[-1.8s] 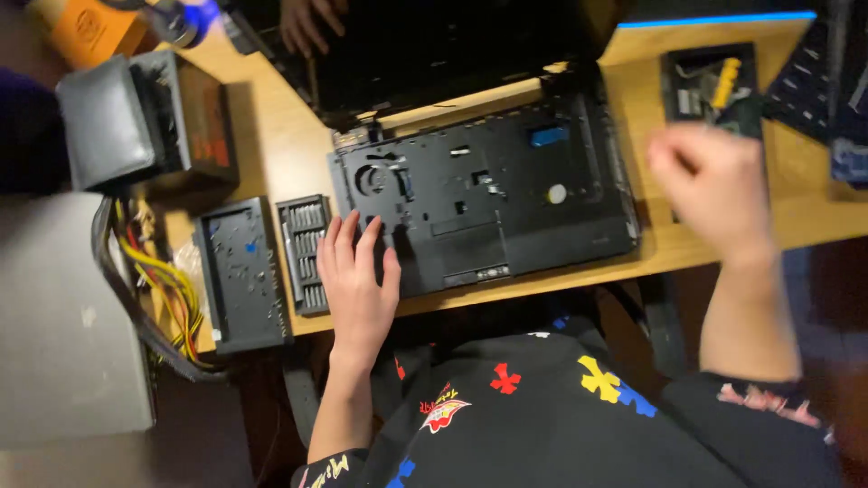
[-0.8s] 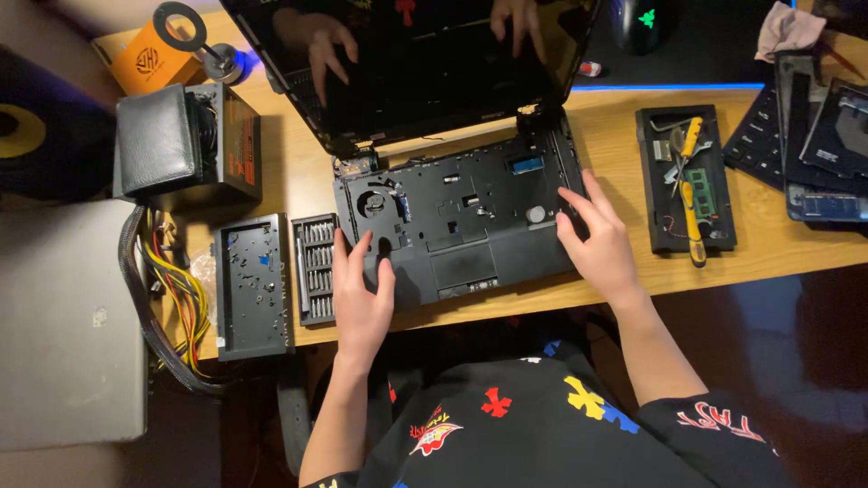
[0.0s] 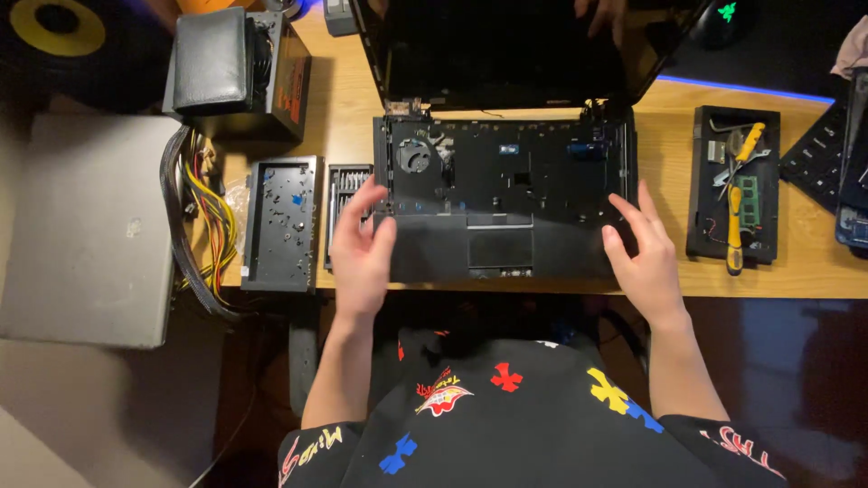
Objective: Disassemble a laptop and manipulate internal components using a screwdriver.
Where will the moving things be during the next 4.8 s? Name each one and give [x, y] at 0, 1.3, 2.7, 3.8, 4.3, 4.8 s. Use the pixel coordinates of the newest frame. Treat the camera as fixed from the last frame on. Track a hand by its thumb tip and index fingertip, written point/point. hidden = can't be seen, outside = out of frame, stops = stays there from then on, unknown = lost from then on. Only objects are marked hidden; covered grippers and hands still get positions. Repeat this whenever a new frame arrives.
black laptop palmrest cover: [502, 199] [493, 173] [506, 164] [487, 171] [475, 173] [246, 200]
left hand: [393, 220]/[383, 189] [560, 337]/[574, 269] [478, 251]/[501, 241] [481, 267]/[497, 250] [463, 264]/[471, 257] [352, 269]/[333, 253]
right hand: [608, 229]/[615, 195] [590, 290]/[579, 259] [650, 229]/[661, 200] [635, 236]/[639, 205] [630, 235]/[629, 210] [567, 271]/[554, 244]

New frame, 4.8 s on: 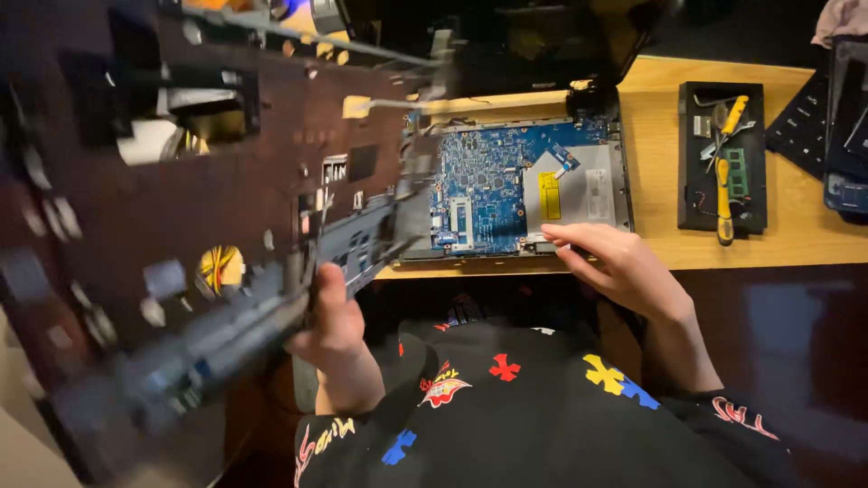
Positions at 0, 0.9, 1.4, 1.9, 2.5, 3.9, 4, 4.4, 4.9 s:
black laptop palmrest cover: [237, 203] [514, 190] stops
yellow-handled brush: [722, 178] [737, 164] [755, 166] [628, 171] [673, 143] [728, 157] stops
left hand: [344, 264]/[323, 249] [535, 245]/[560, 201] [566, 261]/[568, 210] [567, 269]/[567, 217] [561, 270]/[563, 221] [471, 220]/[433, 143] [474, 219]/[437, 142] [531, 278]/[549, 218] [545, 271]/[556, 217]
right hand: [562, 256]/[548, 229] [733, 199]/[745, 182] [782, 186]/[784, 169] [647, 194]/[644, 174] [689, 179]/[688, 151] [600, 234]/[596, 219] [606, 216]/[602, 213] [582, 219]/[584, 176] [581, 212]/[585, 175]

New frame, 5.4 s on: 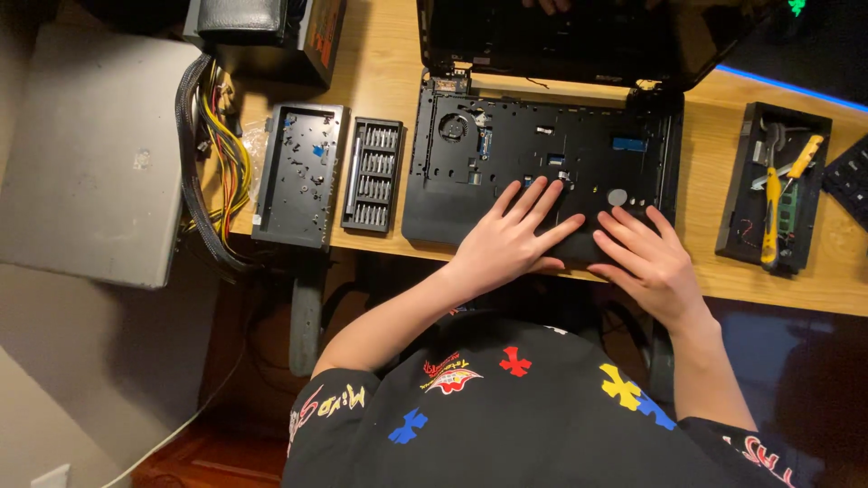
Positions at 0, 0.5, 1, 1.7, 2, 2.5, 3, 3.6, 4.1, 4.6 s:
yellow-handled brush: [773, 190] [773, 190] [773, 190] [773, 190] [773, 190] [773, 190] [773, 190] [773, 190] [773, 190] [731, 180]
laptop screen lid: [570, 38] [570, 38] [570, 38] [570, 38] [570, 38] [570, 38] outside outside stops
left hand: [559, 268]/[580, 215] [556, 268]/[575, 218] [554, 265]/[569, 205] [451, 254]/[464, 219] [456, 259]/[468, 225] [562, 275]/[595, 218] [561, 262]/[595, 220] [572, 264]/[594, 220] [555, 264]/[588, 224] [566, 260]/[595, 220]
right hand: [593, 268]/[598, 233] [592, 266]/[596, 234] [593, 267]/[598, 234] [599, 273]/[607, 241] [607, 275]/[612, 244] [604, 46]/outside outside [622, 135]/[631, 99] [806, 201]/[805, 201] [747, 192]/[752, 187]

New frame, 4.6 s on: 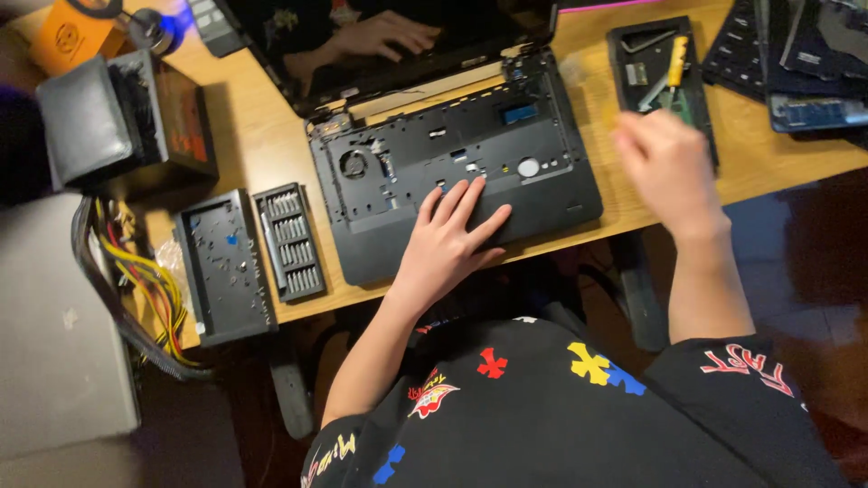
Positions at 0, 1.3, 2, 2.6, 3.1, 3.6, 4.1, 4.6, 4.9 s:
black laptop palmrest cover: [454, 180] [470, 163] [492, 154] [618, 118] [576, 89] [441, 195] [446, 145] [424, 136] [419, 142]
yellow-handled brush: [613, 119] [654, 103] [707, 115] [621, 257] [558, 274] [477, 296] [487, 262] [497, 231] [469, 252]
left hand: [497, 250]/[504, 205] [346, 206]/[300, 176] [322, 220]/[335, 205] [461, 206]/[430, 162] [552, 319]/[519, 203] [354, 281]/[439, 212] [356, 250]/[374, 224] [347, 246]/[365, 223] [346, 249]/[363, 217]
right hand: [632, 125]/[634, 119] [603, 122]/[629, 88] [718, 124]/[683, 99] [675, 181]/[722, 145] [592, 190]/[608, 181] [521, 265]/[463, 229] [509, 279]/[486, 234] [517, 241]/[515, 204] [509, 254]/[495, 228]

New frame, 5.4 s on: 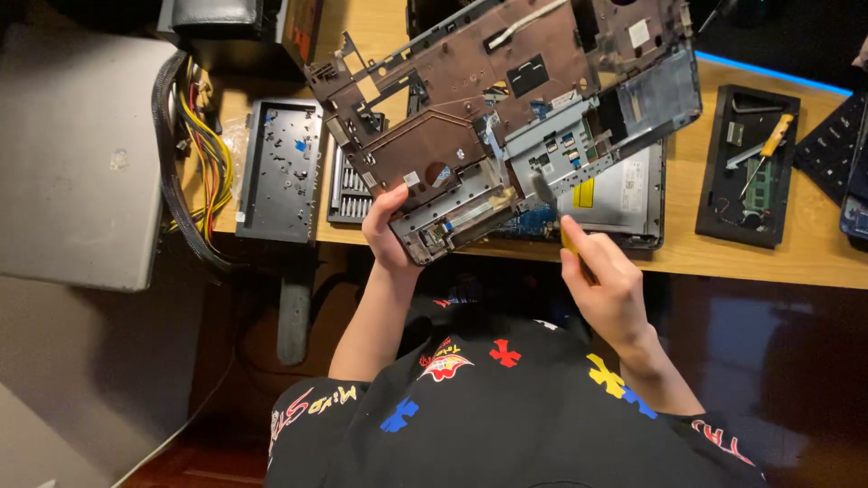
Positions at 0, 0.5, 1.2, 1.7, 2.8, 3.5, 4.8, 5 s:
yellow-handled brush: [566, 230] [570, 234] [580, 223] [585, 207] [608, 224] [595, 231] [582, 231] [611, 213]
left hand: [397, 191]/[429, 172] [408, 193]/[439, 173] [415, 198]/[446, 177] [415, 199]/[447, 178] [404, 203]/[429, 173] [402, 204]/[427, 176] [413, 216]/[428, 170] [413, 215]/[430, 175]
right hand: [570, 247]/[575, 215] [562, 258]/[565, 225] [587, 245]/[588, 212] [593, 246]/[598, 201] [606, 238]/[622, 220] [586, 255]/[592, 234] [588, 242]/[595, 214] [596, 245]/[607, 211]

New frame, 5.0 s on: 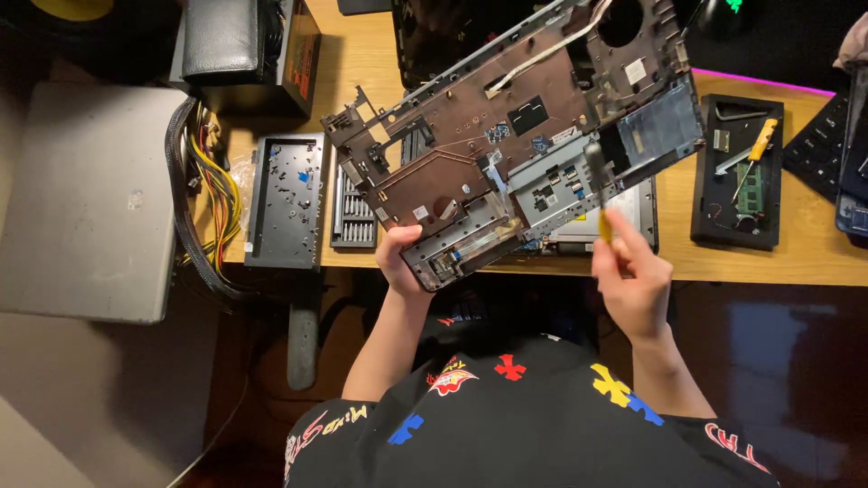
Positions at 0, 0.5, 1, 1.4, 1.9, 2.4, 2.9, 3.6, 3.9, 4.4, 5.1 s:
yellow-handled brush: [604, 217] [596, 228] [559, 245] [573, 240] [589, 217] [600, 215] [579, 232] [575, 224] [571, 237] [574, 230] [585, 230]
left hand: [411, 229]/[425, 190] [410, 226]/[426, 194] [407, 228]/[420, 191] [408, 228]/[427, 200] [408, 228]/[422, 196] [406, 228]/[422, 214] [408, 227]/[425, 198] [409, 229]/[423, 188] [405, 228]/[415, 188] [407, 226]/[426, 193] [404, 228]/[425, 195]
right hand: [591, 249]/[599, 215] [584, 261]/[583, 221] [578, 269]/[574, 227] [572, 273]/[566, 231] [598, 245]/[609, 204] [599, 245]/[604, 209] [581, 260]/[576, 224] [589, 245]/[589, 210] [594, 252]/[594, 216] [591, 250]/[592, 213] [579, 259]/[578, 226]

